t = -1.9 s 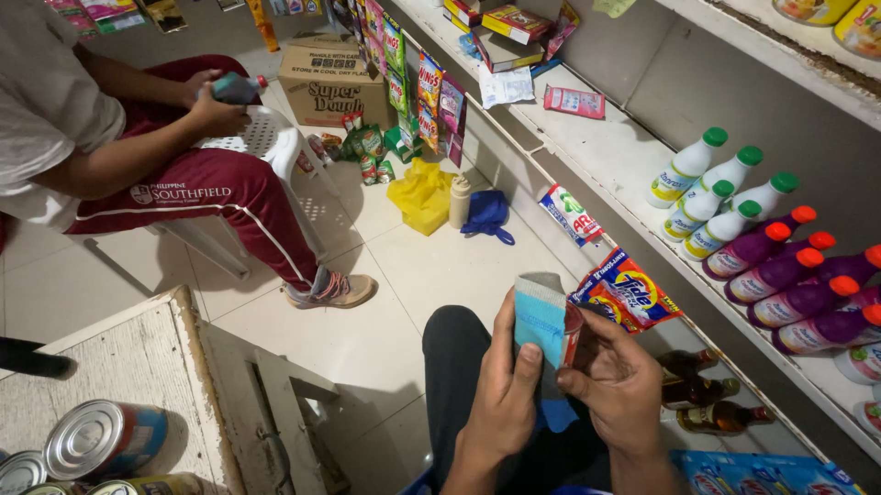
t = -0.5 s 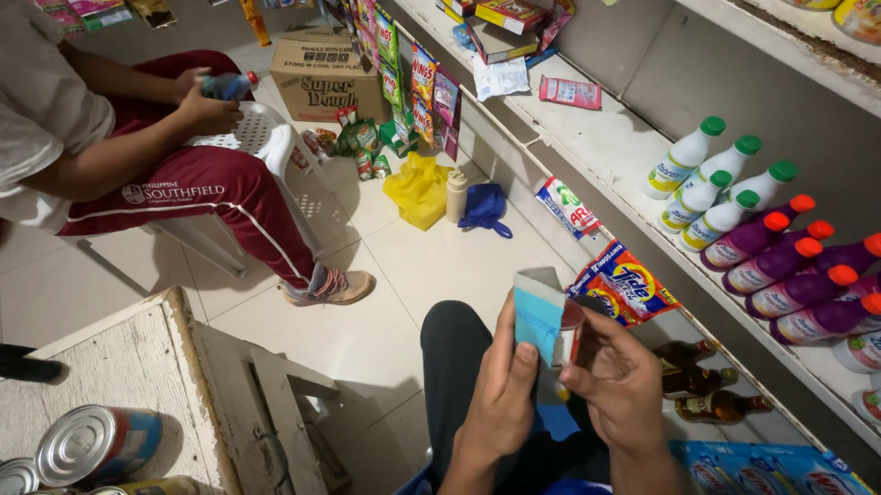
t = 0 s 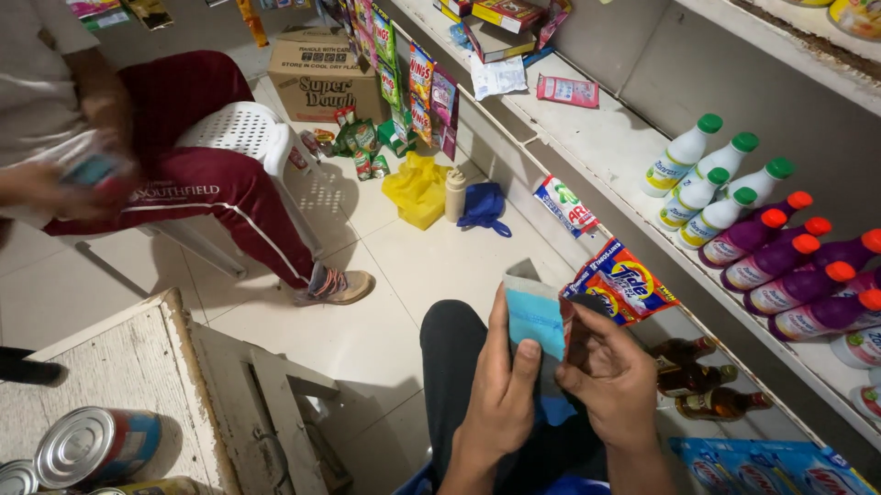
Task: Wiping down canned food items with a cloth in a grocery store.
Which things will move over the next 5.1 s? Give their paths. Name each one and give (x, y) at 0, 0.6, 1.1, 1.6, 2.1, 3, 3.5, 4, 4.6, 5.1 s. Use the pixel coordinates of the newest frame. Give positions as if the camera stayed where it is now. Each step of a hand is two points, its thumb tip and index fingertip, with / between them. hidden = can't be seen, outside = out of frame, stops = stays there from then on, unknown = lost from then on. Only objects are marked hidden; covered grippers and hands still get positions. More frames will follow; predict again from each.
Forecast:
left hand: (531, 342)/(510, 284) (532, 344)/(513, 285) (535, 345)/(513, 287) (529, 346)/(510, 287) (523, 340)/(508, 285) (524, 338)/(512, 285) (522, 340)/(510, 285) (520, 340)/(508, 287) (529, 336)/(528, 284) (530, 339)/(533, 280)
right hand: (552, 377)/(569, 310) (555, 377)/(565, 311) (558, 379)/(564, 314) (554, 387)/(559, 318) (550, 383)/(552, 315) (552, 381)/(555, 317) (554, 386)/(558, 319) (556, 392)/(567, 322) (557, 366)/(574, 306) (560, 361)/(572, 302)

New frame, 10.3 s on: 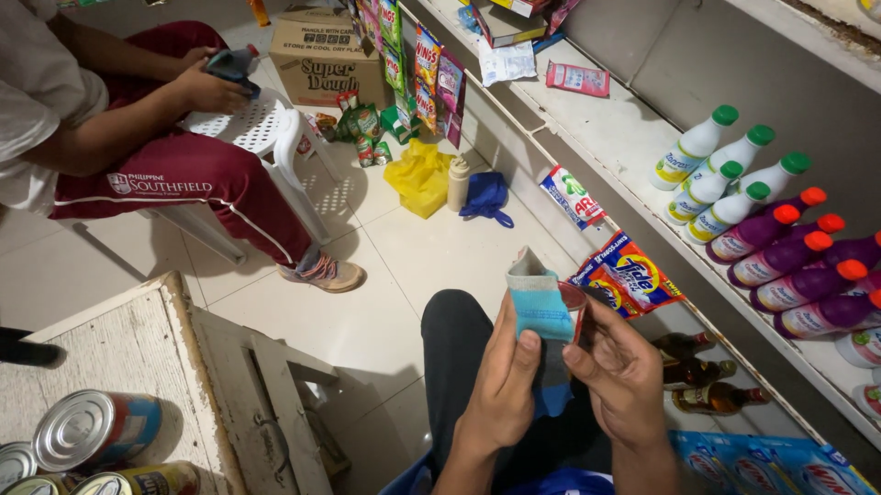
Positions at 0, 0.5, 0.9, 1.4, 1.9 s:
red-topped can with yellow label: (574, 311) (574, 311) (569, 343) (581, 343) (577, 316)
left hand: (532, 332)/(535, 273) (531, 331)/(542, 274) (528, 333)/(524, 275) (545, 345)/(521, 279) (542, 338)/(555, 294)
right hand: (564, 358)/(572, 297) (566, 357)/(572, 297) (572, 374)/(570, 308) (585, 351)/(575, 302) (572, 345)/(560, 296)

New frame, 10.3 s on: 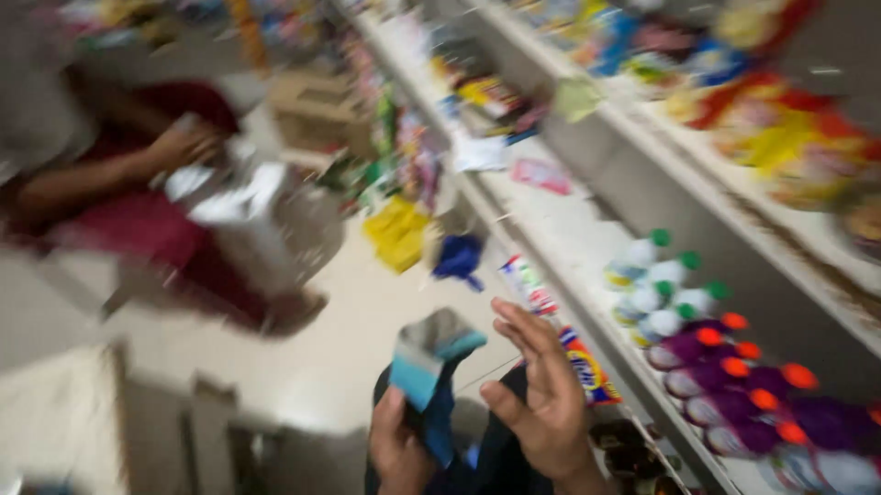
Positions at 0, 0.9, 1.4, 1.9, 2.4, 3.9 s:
blue and grey cloth: (425, 377) outside outside hidden hidden outside
left hand: (394, 396)/(424, 376) outside outside unknown
right hand: (481, 389)/(500, 308) outside outside outside outside outside/(533, 467)

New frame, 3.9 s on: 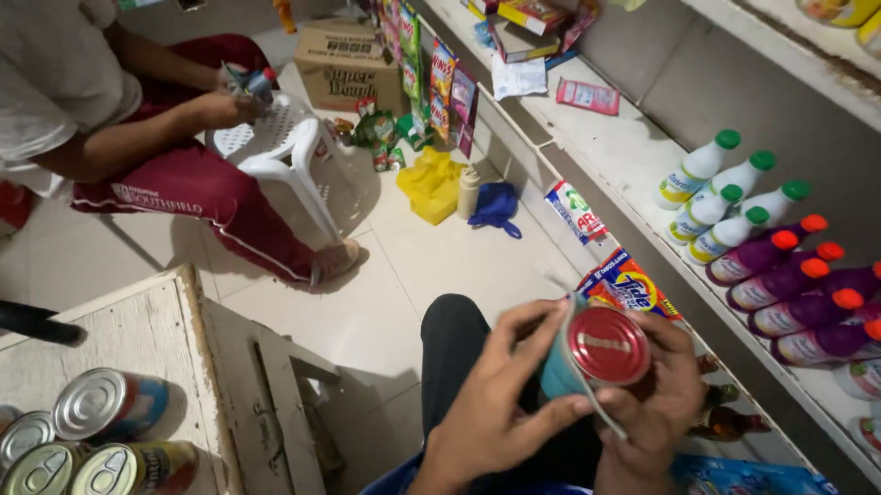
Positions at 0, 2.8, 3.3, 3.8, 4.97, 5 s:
blue and grey cloth: (562, 370) (526, 371) (530, 370) (530, 374) (527, 363) (525, 363)
red-topped Fiesta can: (600, 355) (541, 342) (549, 339) stops
left hand: (586, 402)/(569, 307) (563, 377)/(530, 299) (568, 377)/(538, 299) (567, 378)/(537, 300) (537, 357)/(537, 296) (535, 361)/(539, 298)

